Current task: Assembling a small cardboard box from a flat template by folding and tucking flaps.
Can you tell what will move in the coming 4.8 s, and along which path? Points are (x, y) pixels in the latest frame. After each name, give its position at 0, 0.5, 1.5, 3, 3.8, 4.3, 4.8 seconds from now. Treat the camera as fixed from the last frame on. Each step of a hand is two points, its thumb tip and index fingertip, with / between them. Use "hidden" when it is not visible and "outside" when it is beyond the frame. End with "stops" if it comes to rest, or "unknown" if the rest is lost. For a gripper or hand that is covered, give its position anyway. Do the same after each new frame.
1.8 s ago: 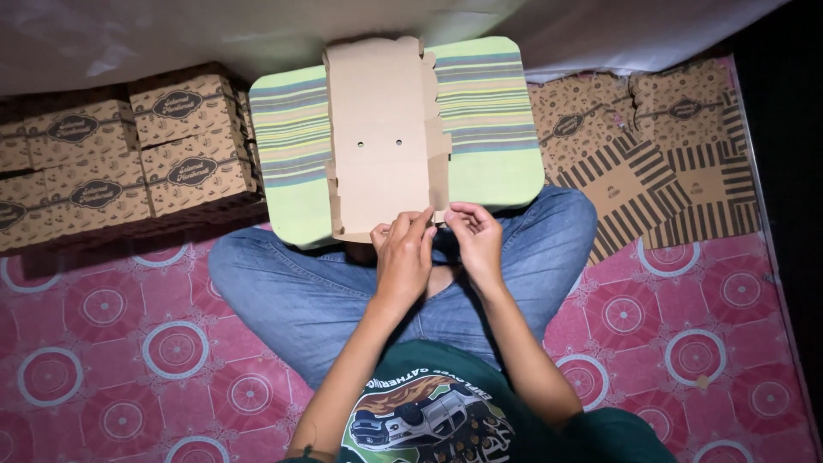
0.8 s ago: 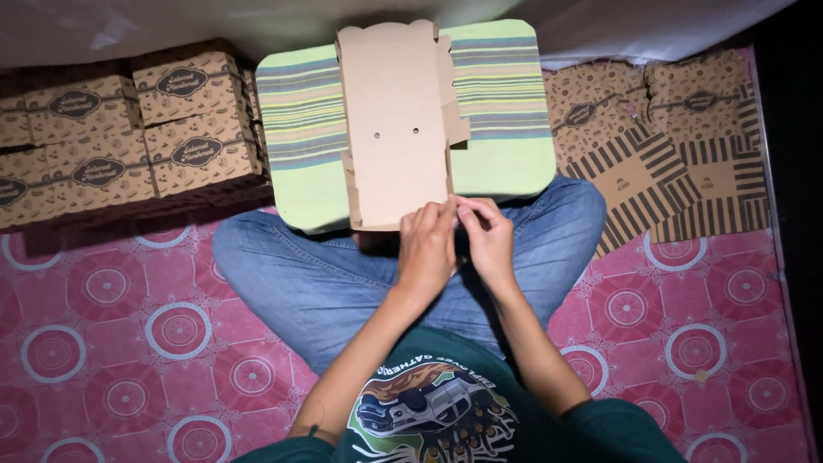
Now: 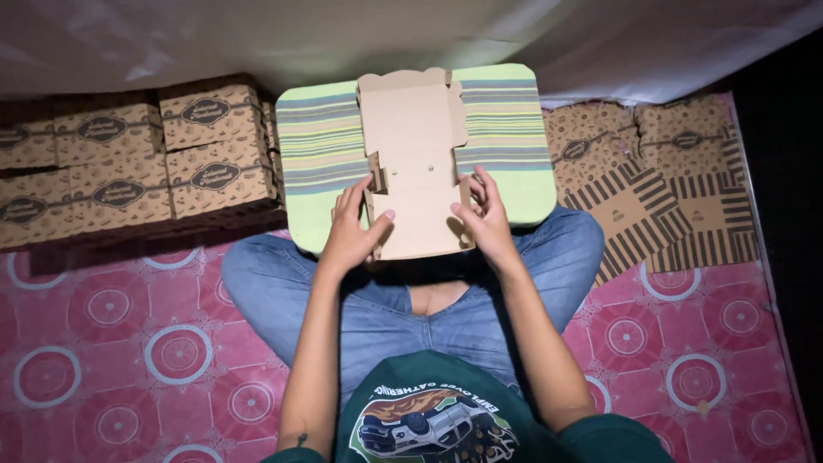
small printed cardboard box: (414, 167) (417, 171) (429, 184) (429, 187) (436, 188) stops
left hand: (392, 216)/(369, 177) (396, 215)/(383, 173) (404, 197)/(401, 175) (404, 227)/(389, 180) (376, 207)/(351, 172) (386, 204)/(370, 177) (387, 205)/(369, 184)
right hand: (451, 208)/(479, 166) (444, 204)/(448, 162) (468, 192)/(471, 167) (470, 191)/(472, 183) (397, 204)/(393, 200) stops

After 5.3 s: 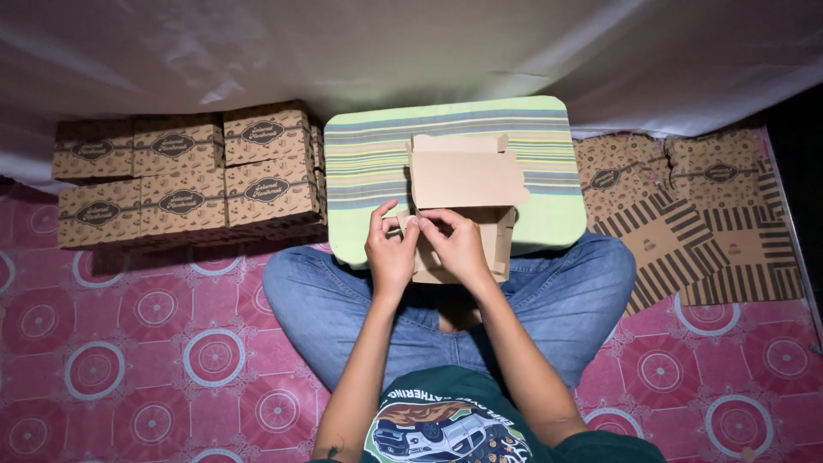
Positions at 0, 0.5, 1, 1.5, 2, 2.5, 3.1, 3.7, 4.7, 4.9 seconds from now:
small printed cardboard box: (463, 207) (463, 207) (463, 208) (467, 214) (461, 204) (464, 209) (461, 205) (460, 204) (456, 182) (461, 183)
left hand: (412, 223)/(394, 202) (412, 223)/(403, 201) (417, 225)/(414, 210) (428, 217)/(415, 201) (502, 213)/(494, 203) (498, 225)/(504, 214) (499, 230)/(505, 218) (499, 233)/(508, 215) (401, 144)/(391, 128) (407, 147)/(399, 130)
right hand: (421, 225)/(418, 218) (420, 226)/(422, 215) (425, 223)/(424, 220) (517, 234)/(520, 224) (503, 232)/(512, 211) (504, 217)/(515, 210) (505, 215)/(512, 210) (506, 221)/(505, 214) (512, 155)/(528, 127) (509, 144)/(524, 125)

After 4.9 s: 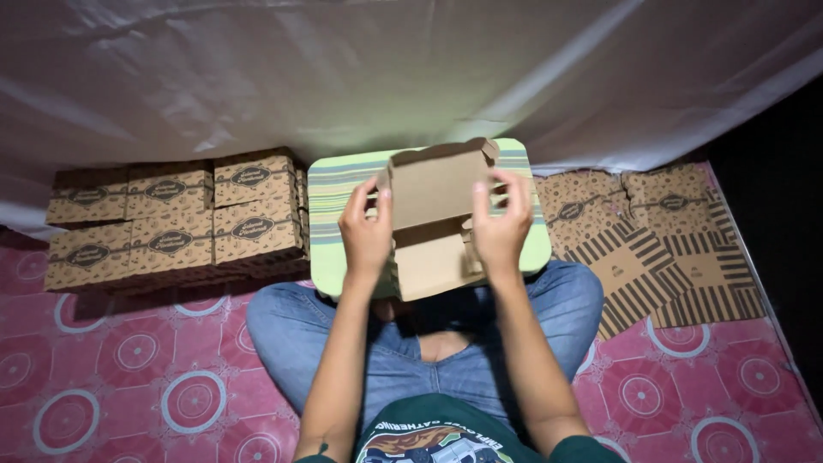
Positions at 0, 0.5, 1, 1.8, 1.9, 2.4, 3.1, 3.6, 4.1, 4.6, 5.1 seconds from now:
small printed cardboard box: (436, 220) (437, 231) (442, 234) (440, 242) (439, 243) (437, 241) (440, 241) (444, 239) (448, 243) (433, 255) (433, 256)
left hand: (386, 189)/(378, 174) (405, 207)/(405, 198) (415, 217)/(417, 208) (414, 229)/(421, 226) (412, 229)/(420, 228) (415, 228)/(416, 224) (414, 236)/(415, 217) (411, 232)/(407, 218) (388, 224)/(386, 218) (370, 227)/(365, 215) (370, 210)/(356, 201)
right hand: (476, 184)/(488, 168) (428, 200)/(426, 196) (423, 221)/(424, 217) (424, 236)/(429, 233) (425, 237)/(429, 234) (422, 238)/(424, 231) (413, 236)/(421, 234) (418, 232)/(420, 233) (402, 237)/(398, 230) (476, 248)/(473, 249) (486, 237)/(488, 234)

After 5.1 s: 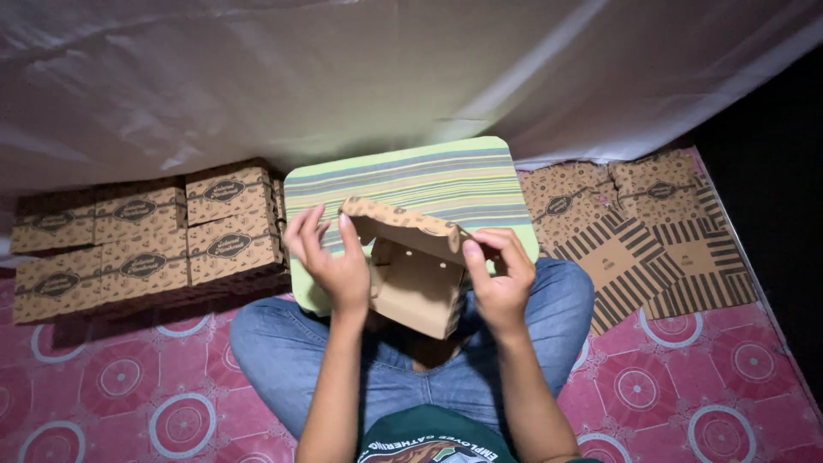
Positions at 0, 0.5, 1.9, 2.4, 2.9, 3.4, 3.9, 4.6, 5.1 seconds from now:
small printed cardboard box: (414, 261) (409, 261) (413, 251) (422, 255) (420, 256) (421, 255) (425, 253) (327, 288) (136, 351)
left hand: (346, 215)/(330, 208) (428, 253)/(429, 241) (393, 268)/(391, 253) (380, 273)/(380, 250) (384, 300)/(389, 284) (383, 300)/(391, 286) (401, 293)/(385, 276) (324, 323)/(292, 319) (122, 377)/(123, 389)
right hand: (467, 239)/(469, 236) (446, 248)/(446, 242) (462, 222)/(450, 198) (475, 242)/(463, 225) (470, 281)/(460, 261) (471, 283)/(460, 265) (478, 274)/(477, 261) (406, 303)/(409, 289) (453, 270)/(450, 266)

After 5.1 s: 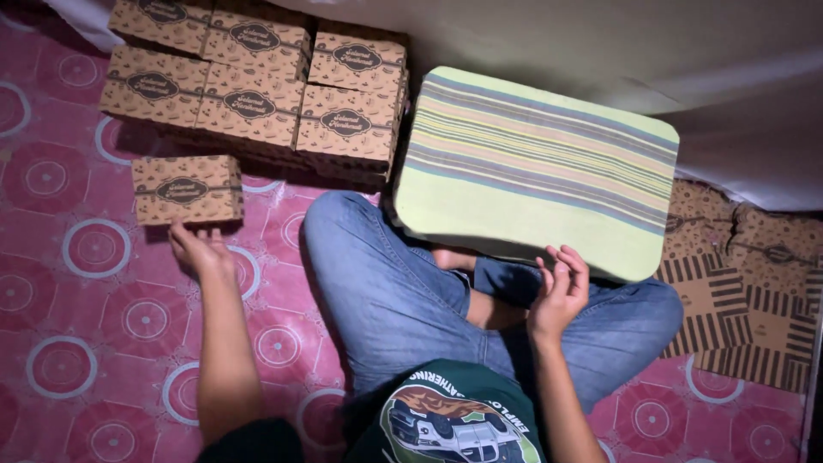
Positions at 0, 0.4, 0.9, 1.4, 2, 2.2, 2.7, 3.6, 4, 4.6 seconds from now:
small printed cardboard box: (188, 190) (188, 176) (200, 166) stops
flat cardboard box template: (683, 270) (683, 270) (683, 270) (683, 270) (693, 275) (696, 274) (766, 267) (560, 179) (540, 176) (538, 173)
left hand: (168, 211)/(163, 221) (161, 197)/(162, 204) (159, 198)/(169, 197) (249, 233)/(244, 225) (258, 241)/(253, 230) (258, 243)/(252, 234) (265, 242)/(257, 231) (413, 182)/(405, 157) (444, 187)/(436, 150) (471, 143)/(454, 108)
right hand: (561, 261)/(559, 254) (563, 261)/(557, 257) (580, 282)/(578, 275) (702, 350)/(723, 361) (684, 330)/(716, 357) (697, 335)/(720, 343) (802, 343)/(819, 347) (660, 246)/(657, 240) (625, 221)/(615, 201) (610, 217)/(620, 201)

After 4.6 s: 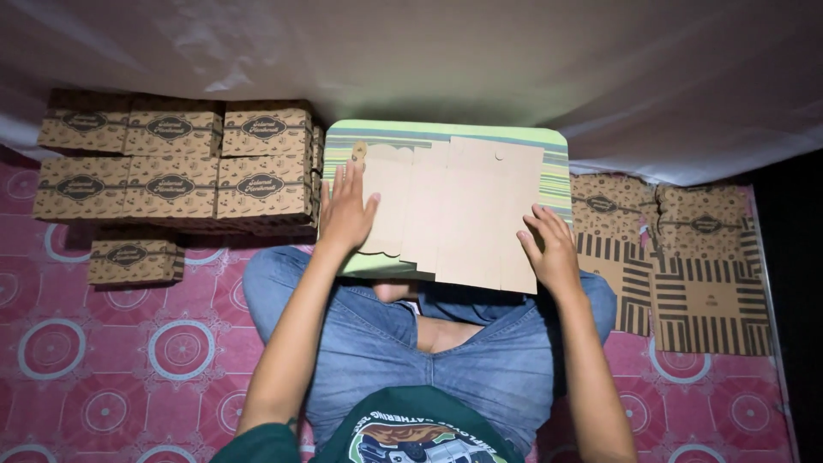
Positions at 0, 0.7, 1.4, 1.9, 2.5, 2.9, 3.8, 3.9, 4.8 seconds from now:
flat cardboard box template: (444, 210) (459, 214) (471, 218) (469, 216) (423, 212) (419, 213) (440, 212) stops
left hand: (378, 196)/(358, 169) (422, 214)/(419, 185) (481, 203)/(443, 169) (451, 220)/(416, 167) (357, 220)/(348, 189) (343, 227)/(345, 201) (337, 273)/(347, 241) (339, 268)/(349, 241) (337, 243)/(339, 240)
right hand: (519, 234)/(525, 218) (517, 235)/(522, 222) (517, 239)/(521, 225) (518, 238)/(531, 222) (487, 222)/(493, 202) (456, 226)/(483, 200) (514, 234)/(520, 219) (465, 256)/(466, 238) (390, 252)/(391, 248)

